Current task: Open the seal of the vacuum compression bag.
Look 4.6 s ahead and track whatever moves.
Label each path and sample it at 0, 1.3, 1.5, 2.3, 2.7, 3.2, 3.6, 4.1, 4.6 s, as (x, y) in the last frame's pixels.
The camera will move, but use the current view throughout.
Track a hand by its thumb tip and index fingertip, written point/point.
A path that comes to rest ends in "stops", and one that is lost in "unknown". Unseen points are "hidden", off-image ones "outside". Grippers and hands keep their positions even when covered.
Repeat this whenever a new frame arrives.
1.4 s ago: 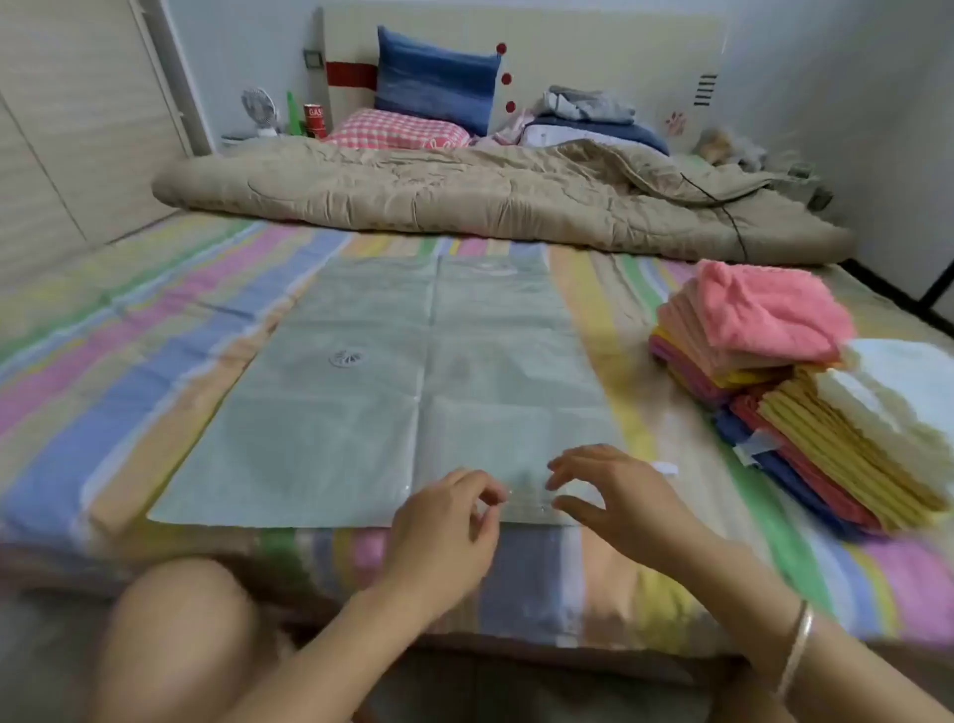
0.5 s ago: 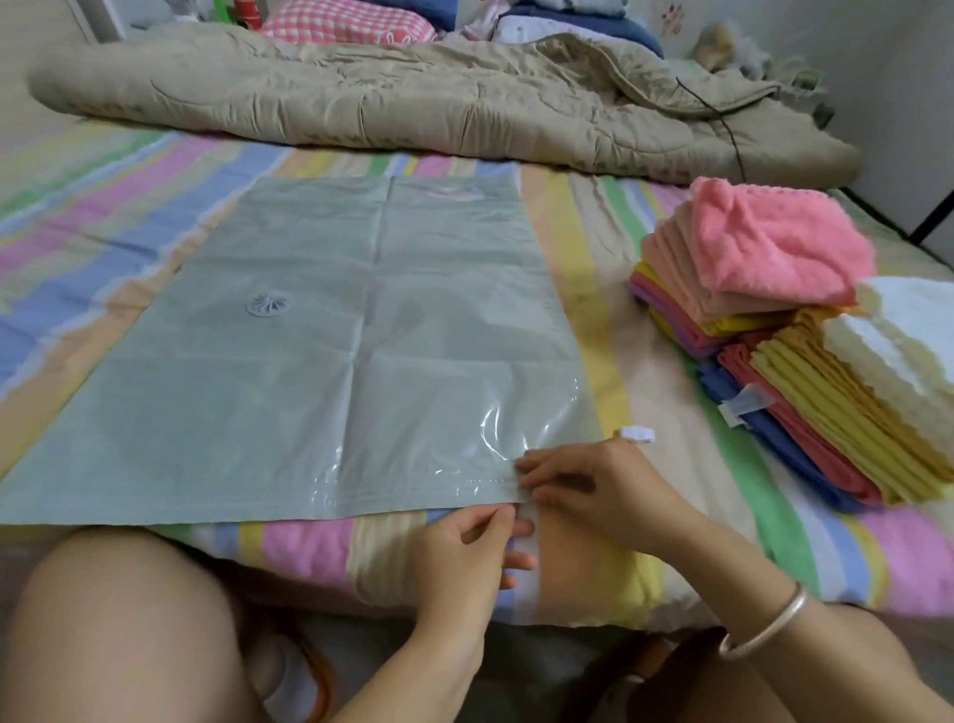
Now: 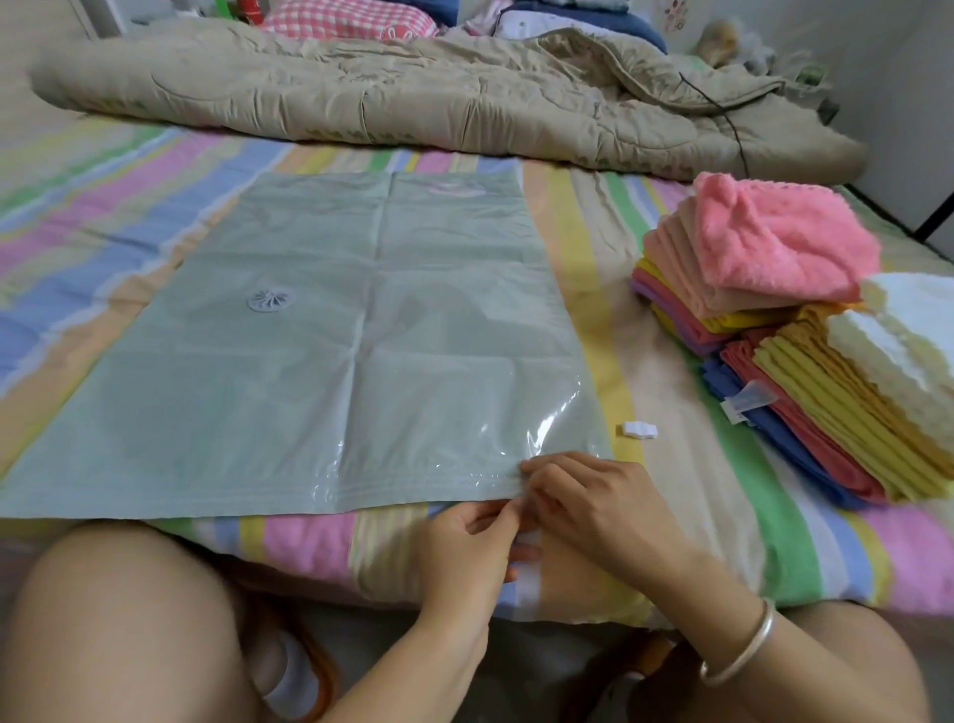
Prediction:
left hand: (513, 498)/(524, 503) (510, 483)/(542, 505) (492, 478)/(510, 506) (492, 474)/(502, 514) (441, 472)/(444, 491) (426, 489)/(436, 515) (306, 444)/(302, 468) (305, 461)/(307, 495) (271, 422)/(234, 443)
right hand: (540, 485)/(544, 494) (543, 454)/(534, 459) (544, 467)/(540, 471) (553, 379)/(572, 389) (493, 480)/(457, 432) (416, 284)/(418, 294) (423, 378)/(426, 384) (350, 426)/(337, 429) (317, 334)/(319, 343)

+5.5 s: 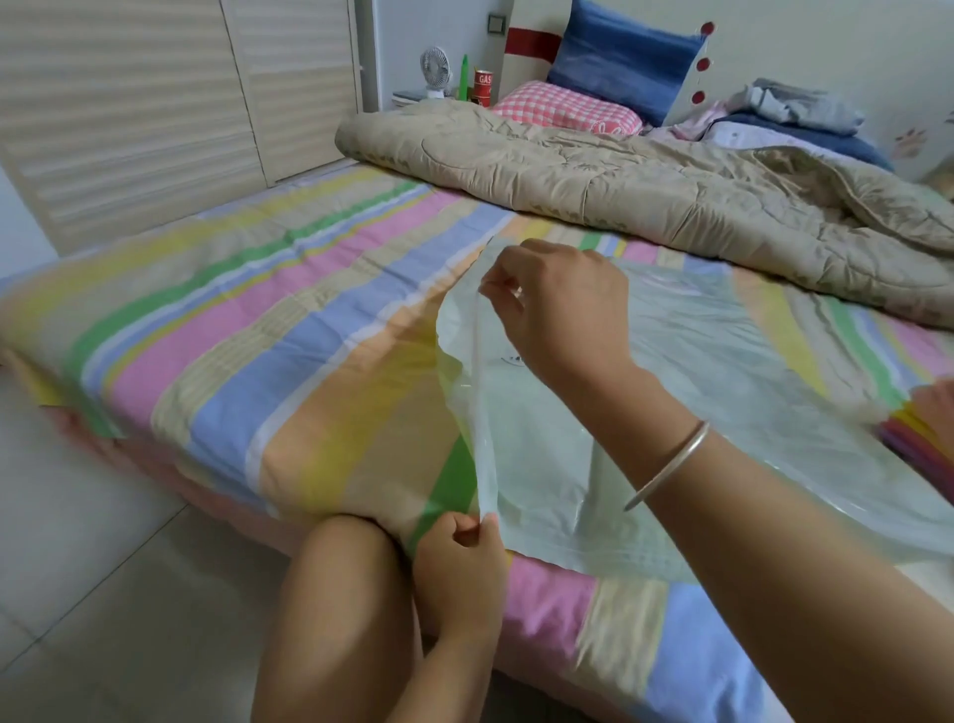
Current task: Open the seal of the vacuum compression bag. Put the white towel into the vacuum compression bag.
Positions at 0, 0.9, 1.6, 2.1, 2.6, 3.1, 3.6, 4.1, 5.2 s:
translucent green vacuum bag: (656, 395) (565, 384) (565, 384) (565, 384) (565, 384) (565, 384) (565, 384) (565, 384) (578, 389)
white towel: hidden hidden outside outside outside outside (798, 492) (769, 467) (934, 579)
left hand: (485, 512)/(486, 538) (734, 491)/(735, 487) outside outside outside (757, 420)/(793, 467) (635, 408)/(686, 467) (678, 424)/(670, 438) (552, 578)/(559, 538)
right hand: (499, 277)/(507, 287) (743, 534)/(728, 510) outside outside outside (801, 563)/(790, 467) (736, 526)/(715, 477) (739, 440)/(754, 412) (848, 534)/(760, 484)

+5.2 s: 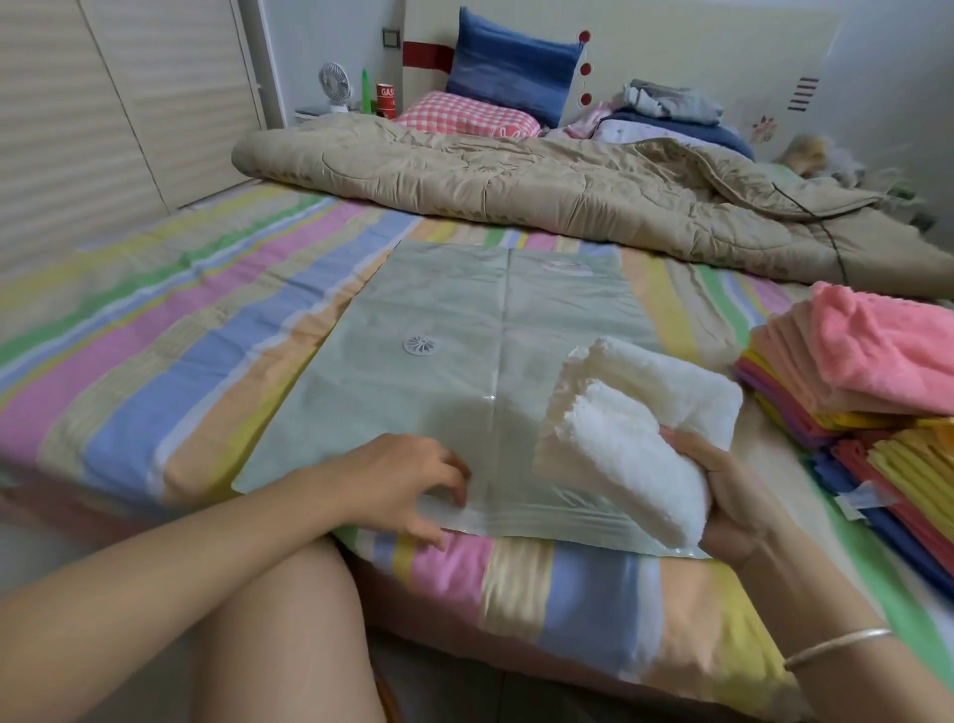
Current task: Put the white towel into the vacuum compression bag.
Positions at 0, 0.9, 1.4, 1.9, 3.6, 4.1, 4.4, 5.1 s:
translucent green vacuum bag: (489, 373) (495, 370) (528, 341) (532, 349) (525, 354) (517, 338) (512, 330) (508, 324)
white towel: (638, 435) (658, 438) (575, 426) (530, 435) (454, 309) (440, 279) (433, 264) (430, 261)
left hand: (454, 535)/(463, 501) (476, 449)/(469, 454) (532, 373)/(536, 370) (554, 364)/(555, 366) (422, 309)/(398, 274) unknown
right hand: (663, 442)/(618, 421) (732, 483)/(653, 438) (587, 413)/(570, 416) (537, 400)/(541, 402) (441, 334)/(439, 312) unknown

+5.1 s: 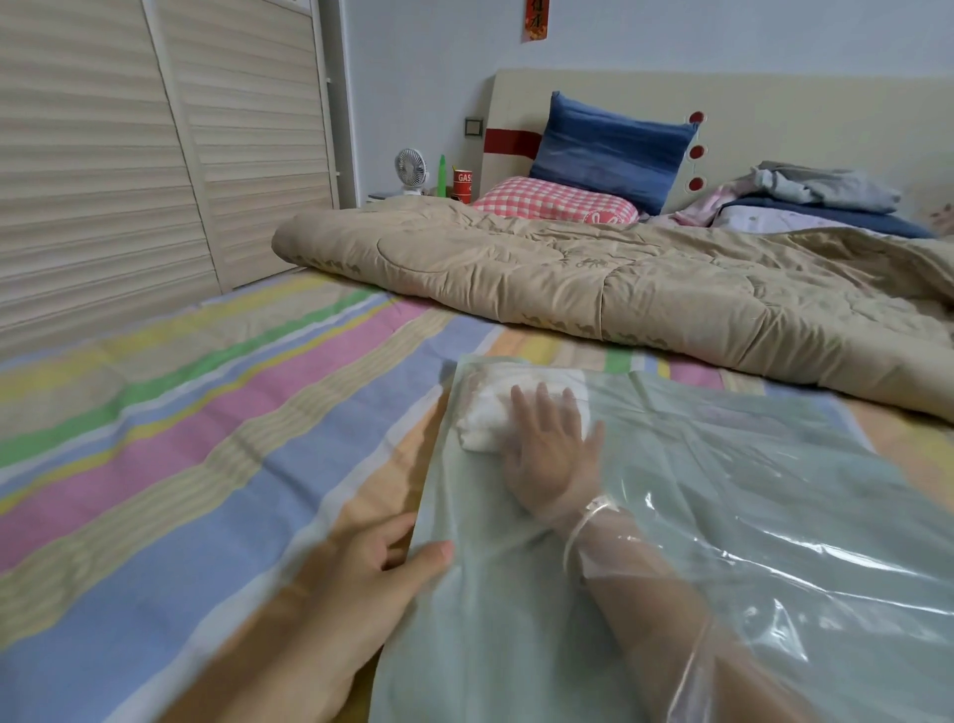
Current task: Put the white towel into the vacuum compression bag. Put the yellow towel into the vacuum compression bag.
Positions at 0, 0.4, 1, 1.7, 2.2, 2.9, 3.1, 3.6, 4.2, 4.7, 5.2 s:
translucent green vacuum bag: (686, 581) outside outside outside outside outside outside outside outside outside outside
left hand: (462, 557)/(464, 528) (454, 599)/(413, 515) unknown
right hand: (508, 442)/(515, 387) outside unknown

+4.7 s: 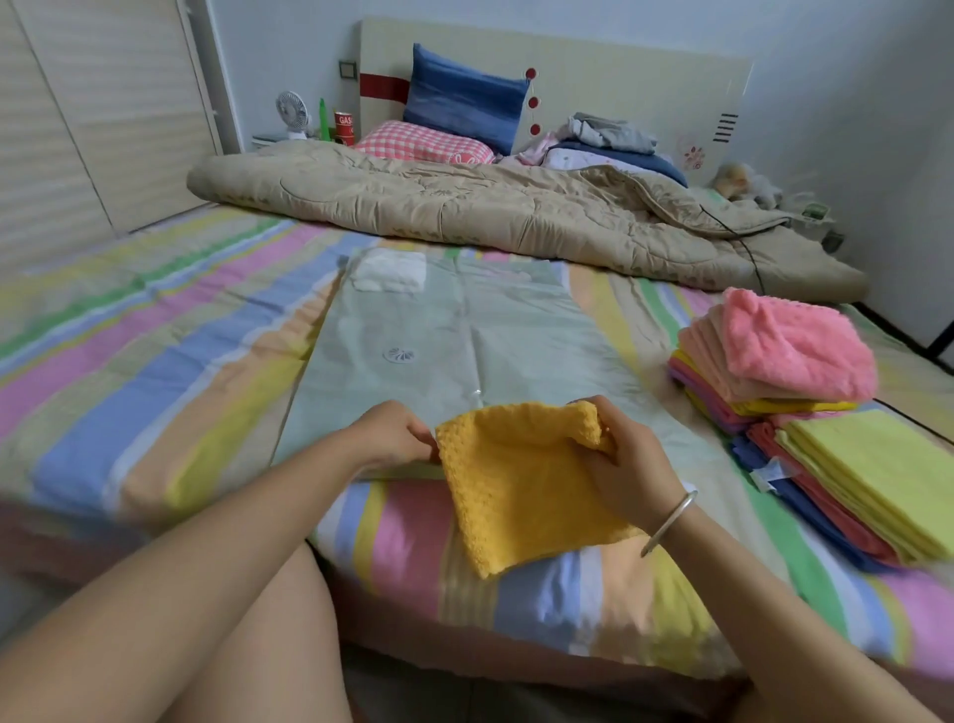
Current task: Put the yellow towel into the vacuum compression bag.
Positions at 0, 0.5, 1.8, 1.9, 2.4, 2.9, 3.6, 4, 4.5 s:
translucent green vacuum bag: (477, 358) (481, 361) (484, 369) (484, 369) (480, 349) (480, 345) (468, 335) (470, 343) (483, 344)
golden yellow textured towel: (534, 480) (507, 493) (483, 384) (482, 371) (469, 314) (465, 294) (458, 273) stops
left hand: (435, 456)/(441, 456) (452, 386)/(444, 400) (380, 355)/(380, 340) (384, 350)/(383, 333) (426, 308)/(423, 278) (422, 296)/(413, 273) (414, 315)/(400, 277) (415, 317)/(398, 277) (410, 291)/(408, 277)
right hand: (590, 450)/(571, 429) (529, 432)/(537, 429) (432, 411)/(449, 377) (438, 391)/(457, 356) (432, 322)/(443, 299) (431, 316)/(451, 293) (430, 287)/(434, 268) (427, 283)/(432, 269) (427, 314)/(436, 295)

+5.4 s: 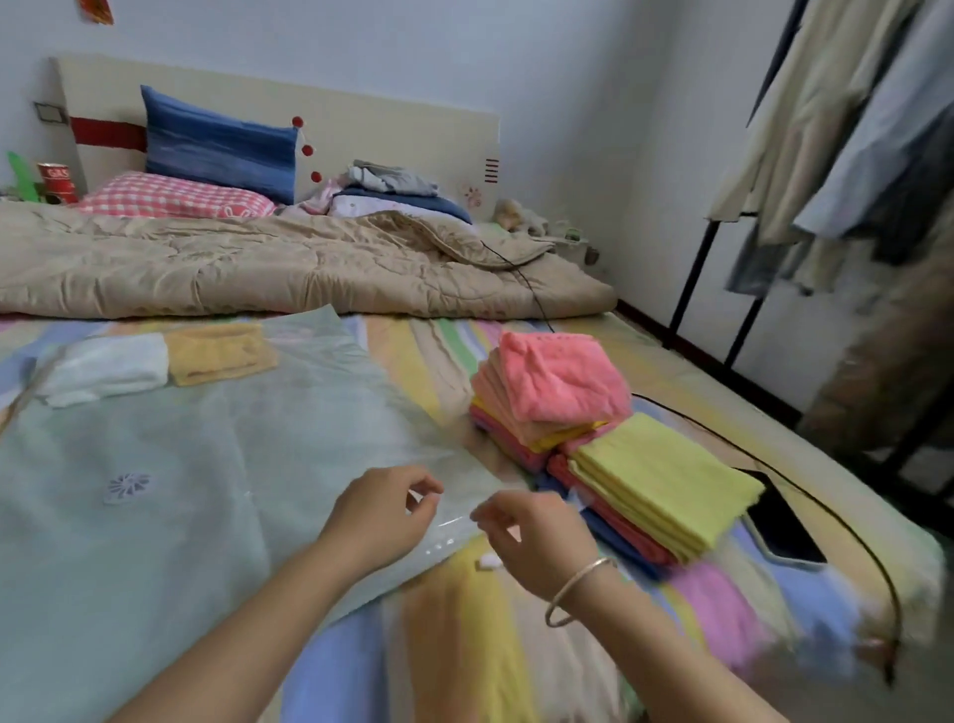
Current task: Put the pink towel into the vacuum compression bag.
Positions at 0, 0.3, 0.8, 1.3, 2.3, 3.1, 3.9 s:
translucent green vacuum bag: (238, 477) (238, 477) (238, 477) (238, 477) (258, 466) (244, 482) (262, 455)
pale lemon yellow towel: (663, 477) (685, 476) (675, 471) (662, 479) (657, 479) (613, 503) (645, 539)
fluffy bright pink towel: (560, 376) (560, 376) (560, 376) (560, 376) (560, 376) (560, 376) (544, 426)
left hand: (434, 493)/(442, 491) (450, 519)/(459, 514) (471, 529)/(469, 505) (480, 541)/(469, 509) (467, 538)/(462, 523) (417, 516)/(416, 526) (552, 373)/(596, 351)
right hand: (483, 511)/(466, 507) (627, 489)/(623, 472) (660, 487)/(663, 479) (719, 464)/(719, 447) (673, 475)/(681, 436) (647, 450)/(652, 425) (676, 486)/(671, 473)

